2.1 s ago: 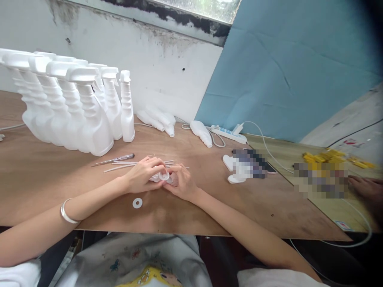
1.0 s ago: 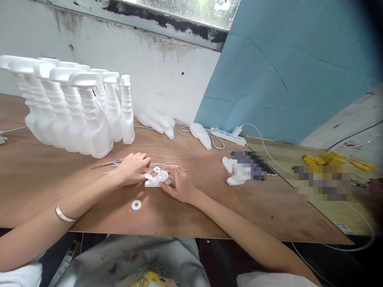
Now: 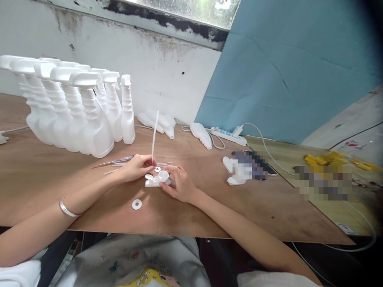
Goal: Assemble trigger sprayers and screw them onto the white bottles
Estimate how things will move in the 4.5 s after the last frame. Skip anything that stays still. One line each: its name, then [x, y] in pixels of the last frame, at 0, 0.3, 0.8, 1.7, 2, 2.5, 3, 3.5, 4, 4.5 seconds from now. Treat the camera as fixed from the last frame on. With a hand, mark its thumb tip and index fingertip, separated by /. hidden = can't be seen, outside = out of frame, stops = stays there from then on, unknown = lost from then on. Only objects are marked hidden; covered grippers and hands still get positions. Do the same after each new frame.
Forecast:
thin white dip tube: [154, 137] [142, 137] [144, 134] [159, 132] [183, 132] [182, 130] [184, 137] [184, 136] [187, 139] [180, 136]
left hand: [158, 167]/[156, 168] [160, 166]/[158, 165] [164, 169]/[164, 169] [164, 171]/[165, 172] [165, 173]/[164, 173] [163, 171]/[163, 173] [164, 173]/[163, 177] [166, 174]/[163, 176] [165, 175]/[162, 178] [165, 174]/[162, 179]
right hand: [162, 183]/[163, 171] [162, 184]/[163, 171] [160, 184]/[162, 171] [160, 184]/[163, 171] [158, 185]/[161, 170] [158, 185]/[162, 173] [159, 185]/[162, 171] [159, 185]/[162, 172] [174, 172]/[169, 166] [197, 143]/[207, 137]

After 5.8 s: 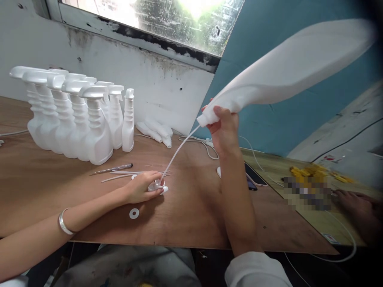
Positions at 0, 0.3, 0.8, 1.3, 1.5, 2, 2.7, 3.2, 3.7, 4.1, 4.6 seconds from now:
white trigger sprayer head: [158, 188] [158, 187] [155, 187] [151, 176] stops
white plastic bottle: [287, 70] [224, 101] [202, 158] [206, 170] [205, 171] [205, 170] [208, 172] [205, 171] [204, 170] [203, 170] [205, 172]
thin white dip tube: [178, 147] [164, 167] hidden hidden hidden hidden hidden hidden hidden hidden hidden
left hand: [163, 189]/[161, 187] [161, 191]/[161, 184] [164, 189]/[159, 183] [160, 169]/[157, 169] [159, 170]/[161, 172] [159, 172]/[163, 179] [158, 170]/[156, 189] [161, 177]/[161, 183] [159, 170]/[159, 188] [161, 177]/[164, 181] [158, 169]/[160, 182]
right hand: [214, 105]/[210, 106] [170, 143]/[171, 138] [166, 177]/[165, 168] [171, 175]/[171, 166] [169, 176]/[168, 168] [169, 178]/[167, 170] [168, 180]/[166, 174] stops

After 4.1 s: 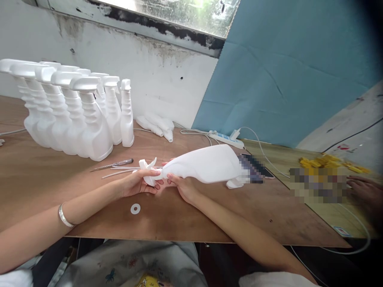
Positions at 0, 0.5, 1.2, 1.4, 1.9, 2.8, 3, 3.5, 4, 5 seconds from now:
left hand: [161, 172]/[164, 176] [158, 164]/[160, 177] [161, 180]/[159, 172] [161, 181]/[160, 172] [158, 163]/[163, 175] [161, 175]/[164, 175] [159, 168]/[164, 180] [163, 177]/[164, 176] [163, 174]/[165, 175] [162, 171]/[165, 178]

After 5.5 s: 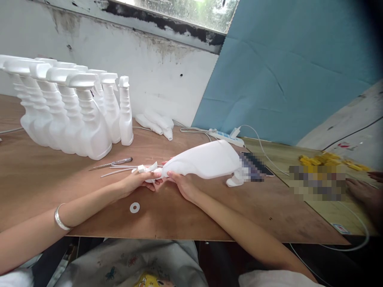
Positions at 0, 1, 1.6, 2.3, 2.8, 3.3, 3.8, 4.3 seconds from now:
white trigger sprayer head: [148, 171] [153, 180] [151, 174] stops
left hand: [162, 173]/[163, 178] [163, 186]/[165, 168] [156, 159]/[165, 163] [164, 177]/[163, 171] [163, 175]/[160, 174] [161, 177]/[158, 172] [163, 174]/[160, 178] [162, 176]/[162, 176]

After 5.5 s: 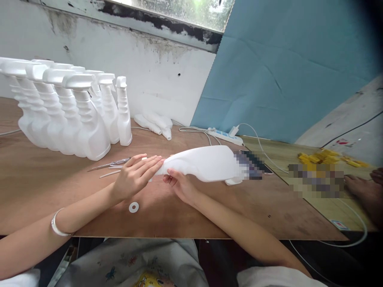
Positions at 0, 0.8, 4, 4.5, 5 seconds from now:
white trigger sprayer head: [150, 169] [143, 164] [118, 85] [115, 90] [104, 89]
white plastic bottle: [202, 163] [195, 168] [108, 132] [108, 138] [104, 138]
left hand: [151, 170]/[165, 165] [155, 184]/[154, 190] [133, 98]/[129, 93] [130, 104]/[123, 86] [121, 109]/[118, 82]
right hand: [168, 170]/[167, 169] [168, 172]/[166, 170] [155, 192]/[153, 194] stops

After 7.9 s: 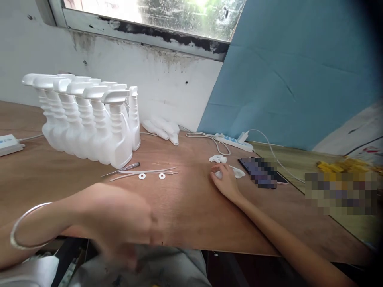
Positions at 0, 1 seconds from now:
white trigger sprayer head: [218, 171] [165, 192]
left hand: [137, 230]/[147, 222] [165, 172]/[163, 171]
right hand: [214, 173]/[213, 170] [159, 201]/[160, 181]

